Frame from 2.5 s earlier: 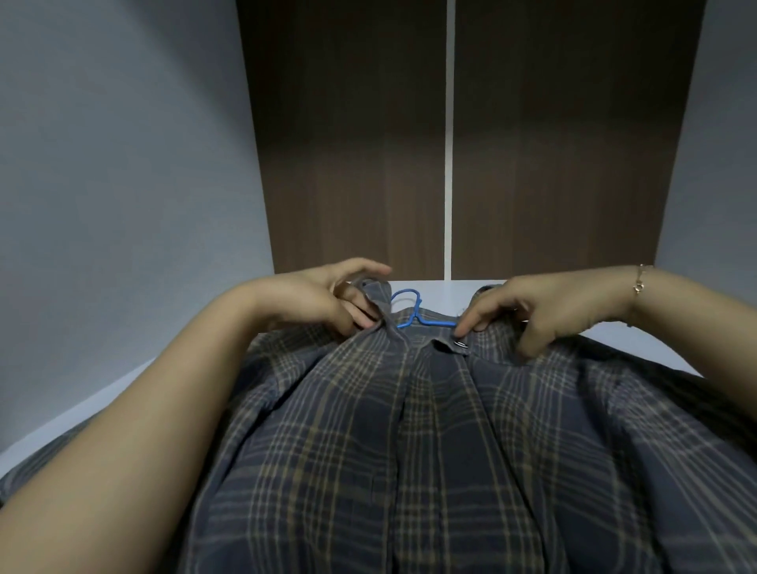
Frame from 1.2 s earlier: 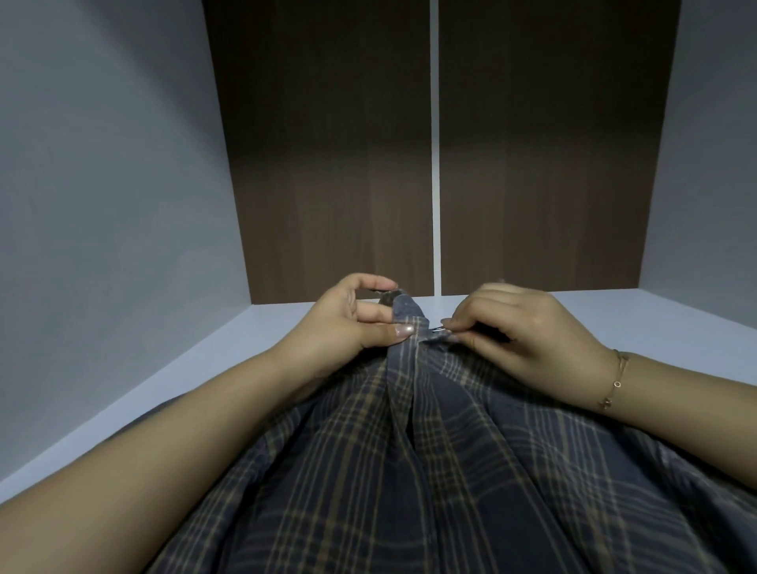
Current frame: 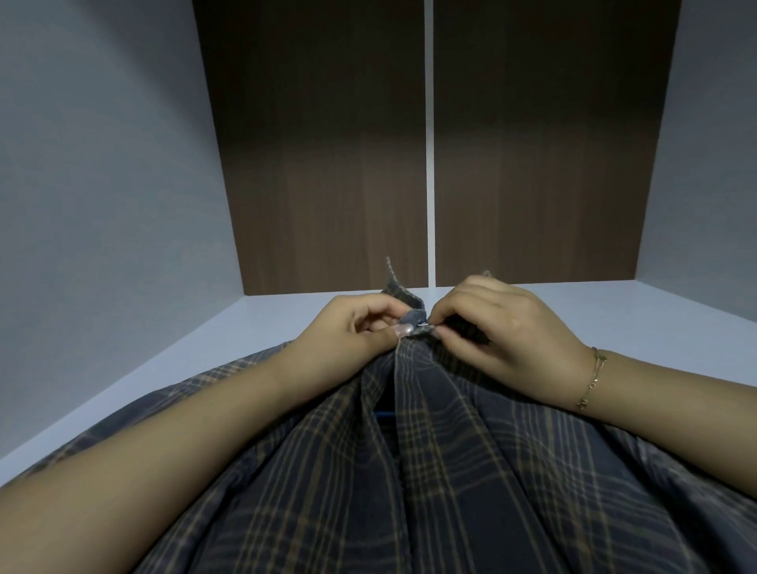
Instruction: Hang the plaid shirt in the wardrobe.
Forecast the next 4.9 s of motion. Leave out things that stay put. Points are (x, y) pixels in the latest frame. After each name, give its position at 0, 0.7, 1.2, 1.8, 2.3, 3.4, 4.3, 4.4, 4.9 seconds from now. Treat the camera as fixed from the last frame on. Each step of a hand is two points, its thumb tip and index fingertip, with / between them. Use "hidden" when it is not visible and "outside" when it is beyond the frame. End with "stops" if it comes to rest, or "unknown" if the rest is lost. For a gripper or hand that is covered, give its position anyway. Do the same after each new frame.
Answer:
left hand: (408, 327)/(418, 323) (416, 326)/(418, 325) (422, 348)/(421, 330) (407, 324)/(417, 317) (421, 322)/(413, 314) (407, 305)/(416, 321) (397, 337)/(410, 331) (398, 335)/(414, 328) (425, 337)/(430, 326)
right hand: (437, 326)/(440, 321) (440, 328)/(443, 326) (433, 332)/(412, 299) (429, 323)/(435, 322) (435, 317)/(430, 310) (427, 332)/(427, 315) (440, 338)/(448, 335) (440, 338)/(446, 336) (437, 339)/(441, 338)

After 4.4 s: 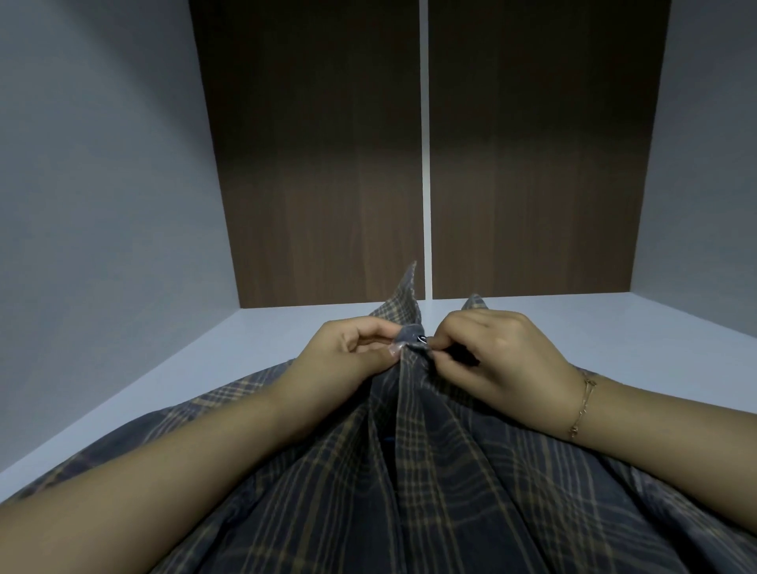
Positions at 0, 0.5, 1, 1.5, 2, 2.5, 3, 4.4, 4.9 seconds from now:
plaid shirt: (408, 467) (411, 470) (411, 475) (410, 475) (411, 472) (411, 477) (413, 516) outside outside
left hand: (397, 351)/(412, 344) (424, 354)/(429, 343) (415, 352)/(423, 336) (413, 344)/(413, 333) (405, 324)/(415, 341) (411, 344)/(416, 344) (390, 403)/(382, 404) (469, 476)/(453, 439) (450, 487)/(433, 405)
right hand: (438, 355)/(445, 353) (435, 356)/(440, 354) (427, 358)/(408, 335) (426, 347)/(431, 345) (441, 339)/(439, 341) (429, 339)/(417, 335) (422, 331)/(417, 292) (456, 474)/(547, 488) (513, 392)/(545, 424)

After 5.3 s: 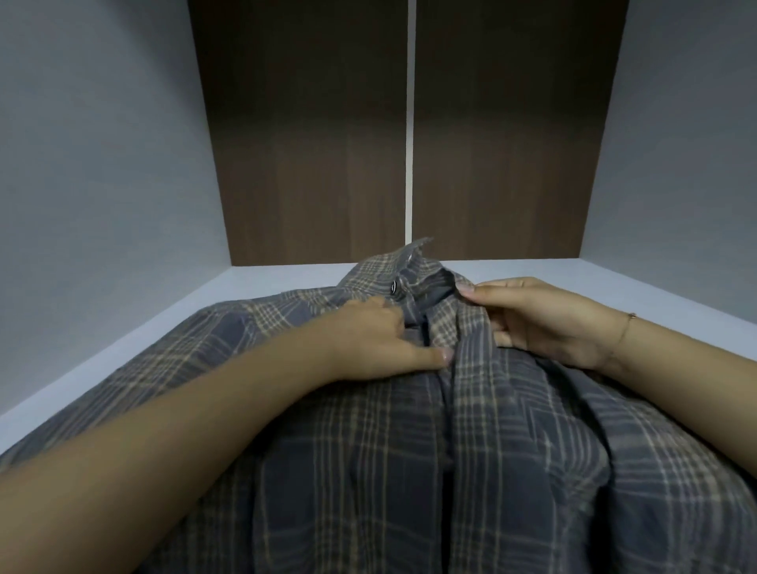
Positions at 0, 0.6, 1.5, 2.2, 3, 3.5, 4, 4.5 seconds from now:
plaid shirt: (414, 426) (403, 425) (392, 434) (398, 435) (393, 423) (392, 431) (390, 445) (404, 434)
left hand: (447, 353)/(405, 342) (371, 325)/(370, 335) (360, 308)/(377, 309) (365, 308)/(366, 313) (300, 299)/(318, 305) (328, 303)/(306, 307) (311, 318)/(317, 296) (378, 317)/(365, 310)
right hand: (455, 296)/(443, 316) (440, 309)/(416, 314) (426, 301)/(424, 322) (450, 322)/(432, 332) (474, 304)/(486, 304) (455, 323)/(453, 335) (448, 327)/(436, 320) (431, 322)/(416, 328)

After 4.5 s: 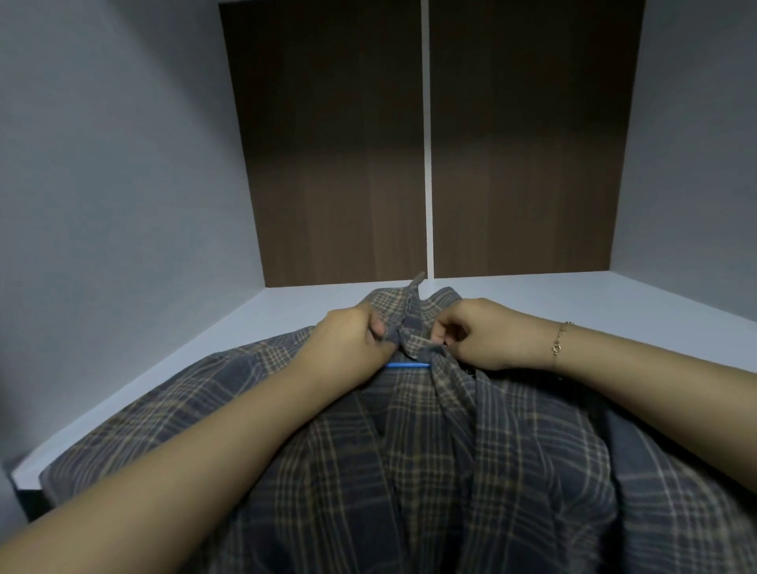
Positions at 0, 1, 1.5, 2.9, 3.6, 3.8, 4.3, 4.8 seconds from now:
plaid shirt: (420, 450) (414, 452) (414, 441) (398, 479) outside hidden hidden hidden
blue clothes hanger: (409, 366) (409, 366) (409, 366) (391, 332) outside hidden hidden hidden
left hand: (394, 336)/(382, 330) (403, 317)/(389, 334) (390, 311)/(399, 320) (264, 305)/(273, 328) outside unknown
right hand: (445, 340)/(431, 346) (402, 320)/(415, 340) (407, 303)/(408, 323) (367, 323)/(419, 338) (597, 408)/(705, 476) (747, 439)/outside unknown

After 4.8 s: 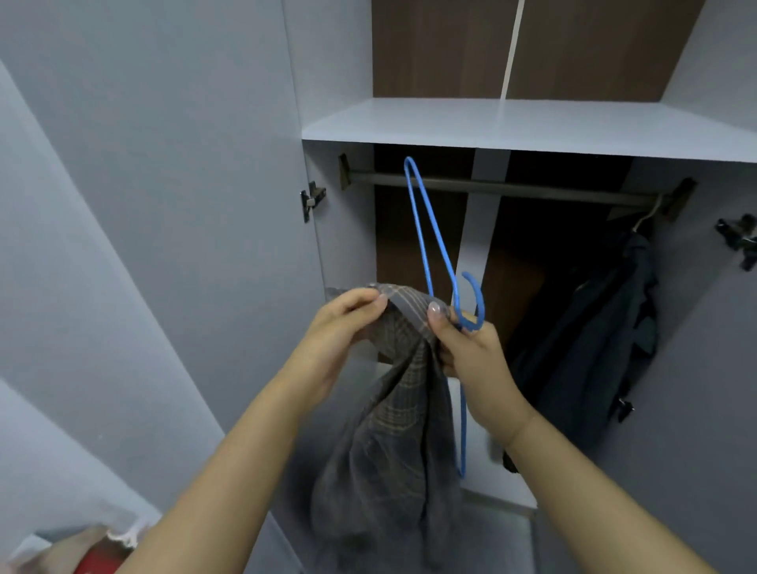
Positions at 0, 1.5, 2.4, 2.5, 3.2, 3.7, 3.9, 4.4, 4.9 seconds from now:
plaid shirt: (390, 438) (428, 424) (364, 416) (361, 420) (397, 382) (410, 399) (402, 396) (360, 376) (358, 379)
blue clothes hanger: (450, 302) (506, 319) (550, 339) (550, 368) (468, 361) (464, 338) (456, 318) (414, 210) (420, 185)
left hand: (387, 302)/(393, 301) (476, 289)/(466, 301) (373, 288)/(372, 299) (366, 284)/(369, 296) (359, 271)/(372, 269) (377, 380)/(354, 369) (419, 310)/(376, 270) (363, 216)/(352, 233) (338, 188)/(334, 207)
right hand: (429, 308)/(421, 328) (466, 328)/(467, 334) (574, 309)/(562, 343) (561, 340)/(561, 375) (477, 336)/(481, 370) (467, 306)/(464, 340) (457, 283)/(459, 319) (494, 327)/(482, 317) (382, 383)/(367, 390)

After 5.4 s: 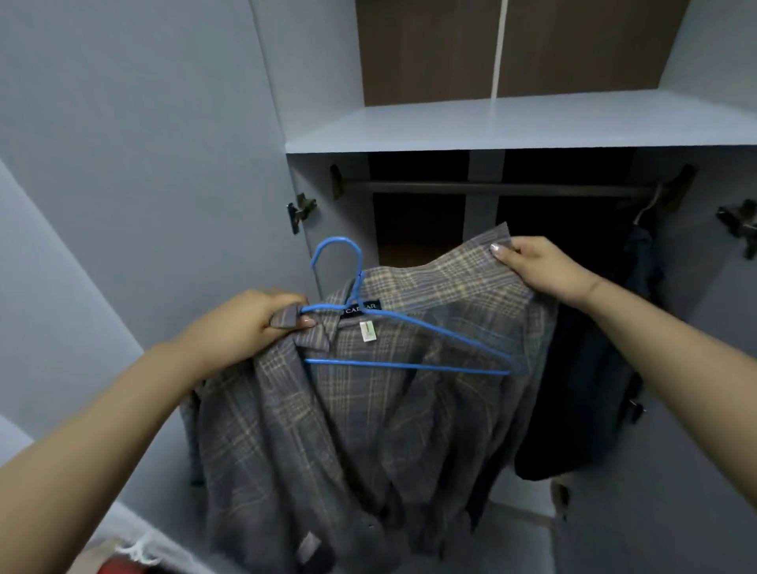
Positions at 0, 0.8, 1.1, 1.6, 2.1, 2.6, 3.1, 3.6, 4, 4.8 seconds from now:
plaid shirt: (373, 408) (393, 387) (413, 418) (410, 409) (426, 409) (414, 383) (404, 386) (386, 398) (395, 424) (420, 453)
blue clothes hanger: (367, 337) (419, 291) (439, 271) (430, 259) (402, 249) (355, 240) (358, 252) (301, 258) (306, 283) (302, 348)
left hand: (314, 324)/(303, 326) (373, 286)/(370, 290) (436, 330)/(431, 316) (409, 301)/(413, 309) (390, 295)/(400, 299) (361, 292)/(375, 284) (353, 302)/(370, 293) (316, 307)/(324, 304) (320, 332)/(330, 328) (309, 388)/(310, 391)
right hand: (491, 249)/(484, 265) (497, 257)/(475, 256) (452, 295)/(441, 299) (519, 366)/(495, 349) (460, 388)/(453, 383) (523, 342)/(516, 346) (501, 351)/(497, 365) (474, 438)/(471, 447) (513, 473)/(522, 473) (665, 330)/(633, 334)

